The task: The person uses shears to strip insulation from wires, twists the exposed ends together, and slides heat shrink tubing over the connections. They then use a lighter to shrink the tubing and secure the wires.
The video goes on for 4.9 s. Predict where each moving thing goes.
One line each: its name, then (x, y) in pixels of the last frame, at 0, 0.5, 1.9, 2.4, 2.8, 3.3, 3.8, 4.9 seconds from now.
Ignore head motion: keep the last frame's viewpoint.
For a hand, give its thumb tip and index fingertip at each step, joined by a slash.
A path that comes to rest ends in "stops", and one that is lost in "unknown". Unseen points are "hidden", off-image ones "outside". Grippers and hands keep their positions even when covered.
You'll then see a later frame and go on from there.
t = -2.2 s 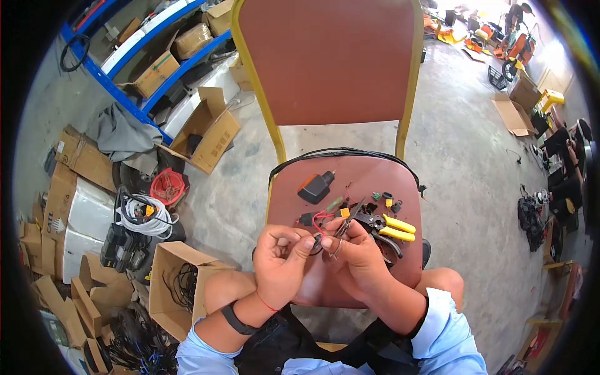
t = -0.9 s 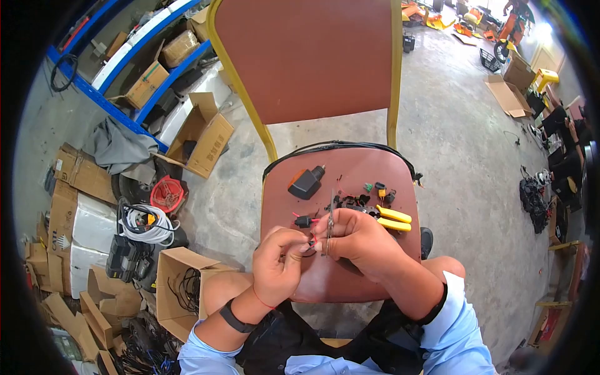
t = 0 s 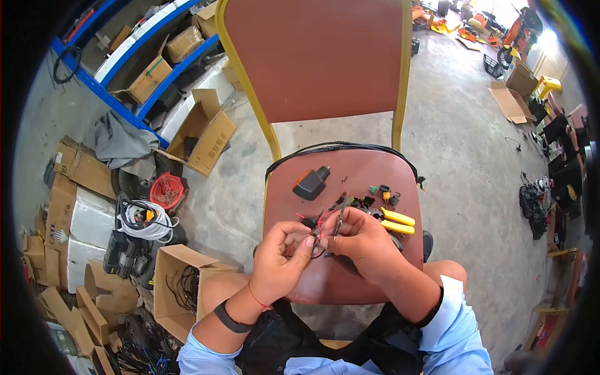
wire harness with connectors: (316, 237) (315, 231) (318, 227) (320, 226) (319, 228) (315, 227) (317, 227) (313, 237)
left hand: (310, 241)/(305, 228) (309, 240)/(298, 225) (315, 237)/(314, 226) (320, 240)/(318, 229) (318, 238)/(316, 230) (312, 236)/(312, 228) (312, 234)/(313, 229) (303, 244)/(307, 240)
right hand: (326, 242)/(326, 227) (325, 236)/(325, 221) (324, 233)/(329, 220) (328, 233)/(332, 216) (328, 233)/(331, 216) (323, 234)/(323, 214) (324, 233)/(324, 217) (326, 245)/(323, 223)

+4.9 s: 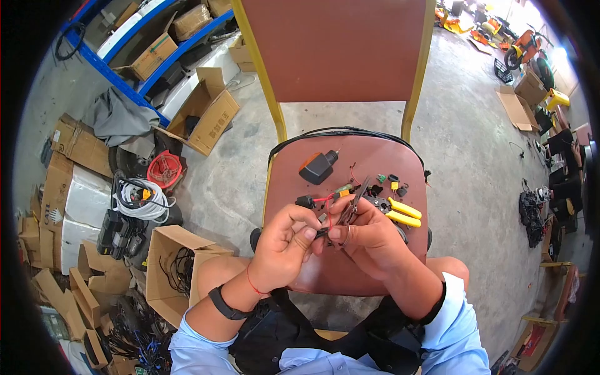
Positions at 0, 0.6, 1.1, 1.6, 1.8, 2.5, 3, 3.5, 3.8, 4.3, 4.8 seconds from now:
small metal scissors: (350, 210) (348, 220) (340, 226) (369, 193) (358, 199) (348, 217) (347, 213) (350, 211) (348, 209) (327, 236) (328, 234)
wire harness with connectors: (324, 223) (329, 217) (323, 227) (318, 220) (317, 216) (318, 220) (327, 219) (328, 213) (326, 214) (312, 209) (311, 209)
left hand: (313, 229)/(317, 225) (315, 224)/(327, 216) (336, 242)/(342, 224) (323, 223)/(332, 211) (319, 220)/(323, 208) (320, 229)/(312, 225) (323, 224)/(315, 217) (325, 227)/(321, 219) (321, 219)/(317, 216) (310, 215)/(304, 210) (313, 216)/(306, 213)
right hand: (338, 232)/(336, 209) (339, 225)/(340, 207) (345, 231)/(335, 210) (352, 202)/(359, 185) (344, 215)/(348, 198) (331, 226)/(333, 206) (339, 225)/(342, 211) (341, 222)/(346, 208) (335, 215)/(342, 203) (322, 258)/(337, 244) (321, 253)/(333, 238)

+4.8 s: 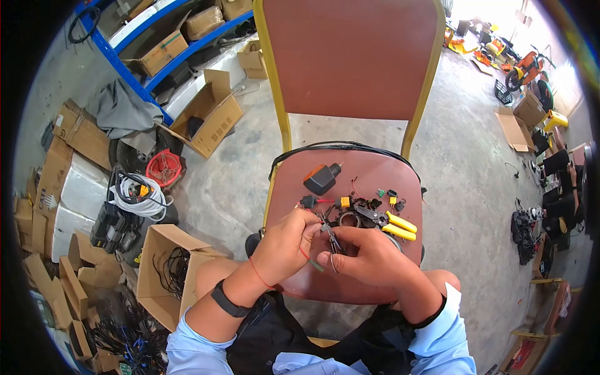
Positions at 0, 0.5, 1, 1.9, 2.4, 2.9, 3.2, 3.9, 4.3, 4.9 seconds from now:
small metal scissors: (333, 242) (330, 241) (327, 239) (328, 241) (325, 238) (327, 244) (330, 243) (348, 228) (344, 234) (346, 224)
left hand: (319, 224)/(312, 221) (313, 230)/(312, 224) (309, 222)/(304, 221) (311, 222)/(308, 223) (309, 222)/(306, 221) (305, 226)/(305, 228) (308, 224)/(306, 226) (312, 239)/(315, 236) (311, 224)/(314, 219) (309, 228)/(314, 217)
right hand: (326, 258)/(336, 246) (324, 258)/(333, 250) (326, 256)/(335, 252) (326, 256)/(327, 252) (326, 256)/(327, 254) (326, 259)/(335, 261) (329, 258)/(334, 256) (331, 242)/(333, 220) (329, 256)/(328, 235) (335, 240)/(329, 217)

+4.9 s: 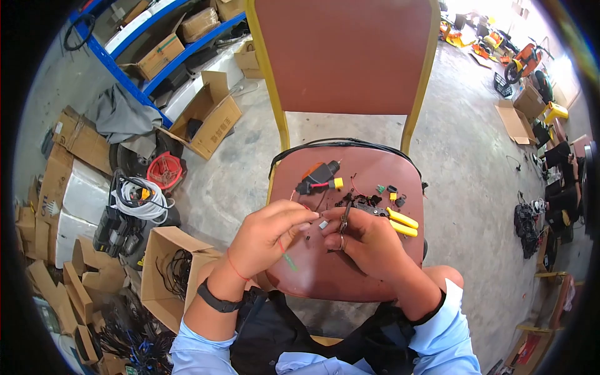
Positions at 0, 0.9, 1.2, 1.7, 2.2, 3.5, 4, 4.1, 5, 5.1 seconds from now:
small metal scissors: (344, 222) (323, 235) (332, 223) (357, 212) (350, 214) (329, 228) stops
wire harness with connectors: (312, 205) (307, 211) (299, 209) (310, 202) (330, 210) (306, 202) stops
left hand: (306, 227)/(311, 216) (312, 210)/(304, 205) (293, 198)/(295, 210) (289, 197)/(306, 206) (328, 228)/(337, 208) (296, 197)/(310, 202) (287, 196)/(296, 199) (287, 198)/(296, 202) (301, 205)/(306, 209) (303, 206)/(307, 211)
right hand: (334, 239)/(327, 215) (312, 241)/(310, 232) (314, 245)/(313, 226) (340, 233)/(339, 213) (337, 225)/(333, 221) (331, 248)/(335, 221) (333, 250)/(330, 223) (332, 251)/(328, 220) (326, 247)/(321, 237) (326, 249)/(320, 238)

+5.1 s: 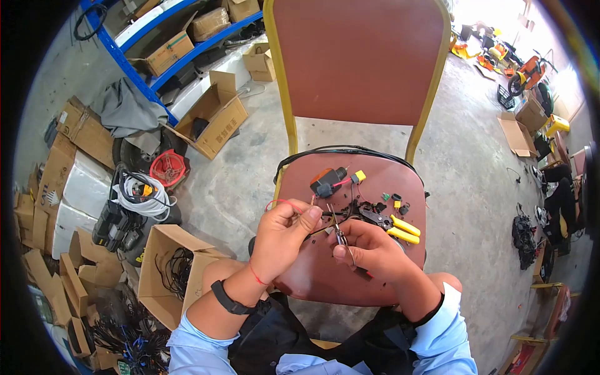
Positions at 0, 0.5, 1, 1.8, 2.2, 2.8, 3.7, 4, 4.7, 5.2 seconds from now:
small metal scissors: (340, 236) (338, 239) (335, 240) (338, 242) (334, 241) (352, 222) (351, 218) (354, 216) (351, 218) (351, 234)
wire harness with connectors: (321, 208) (320, 210) (320, 211) (321, 213) (320, 213) (322, 215) (333, 218) (331, 221) (329, 221) (314, 201)
left hand: (315, 210)/(318, 215) (314, 210)/(319, 217) (309, 209)/(316, 219) (316, 213)/(317, 225) (313, 211)/(316, 223) (311, 207)/(322, 215) (328, 224)/(332, 215) (331, 229)/(337, 215) (328, 228)/(333, 225) (313, 208)/(318, 198)
right hand: (336, 252)/(329, 241) (335, 254)/(326, 242) (330, 256)/(324, 246) (334, 257)/(323, 247) (330, 258)/(324, 248) (341, 237)/(336, 219) (338, 233)/(342, 216) (342, 228)/(343, 217) (342, 227)/(339, 222) (344, 246)/(343, 237)

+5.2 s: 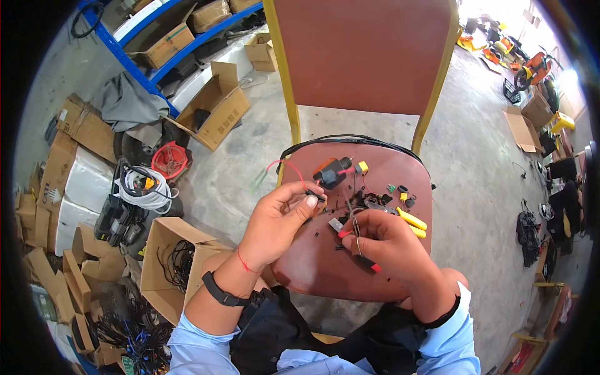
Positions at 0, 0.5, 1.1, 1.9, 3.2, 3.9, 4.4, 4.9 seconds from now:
small metal scissors: (355, 228) (339, 238) (338, 234) (337, 237) (336, 236) (332, 236) stops
wire harness with connectors: (316, 193) (314, 196) (313, 197) (312, 199) (311, 197) (308, 201) stops
left hand: (315, 200)/(321, 189) (316, 205)/(317, 190) (316, 210)/(318, 193) (313, 209)/(318, 190) (312, 208)/(316, 190) (312, 212)/(319, 194) (307, 213)/(314, 193) (308, 216)/(318, 197)
right hand: (348, 241)/(347, 231) (337, 255)/(336, 245) (342, 249)/(342, 239) (338, 253)/(343, 241) (336, 252)/(340, 240) (333, 251)/(336, 243) (329, 252)/(327, 244) (326, 252)/(322, 244)

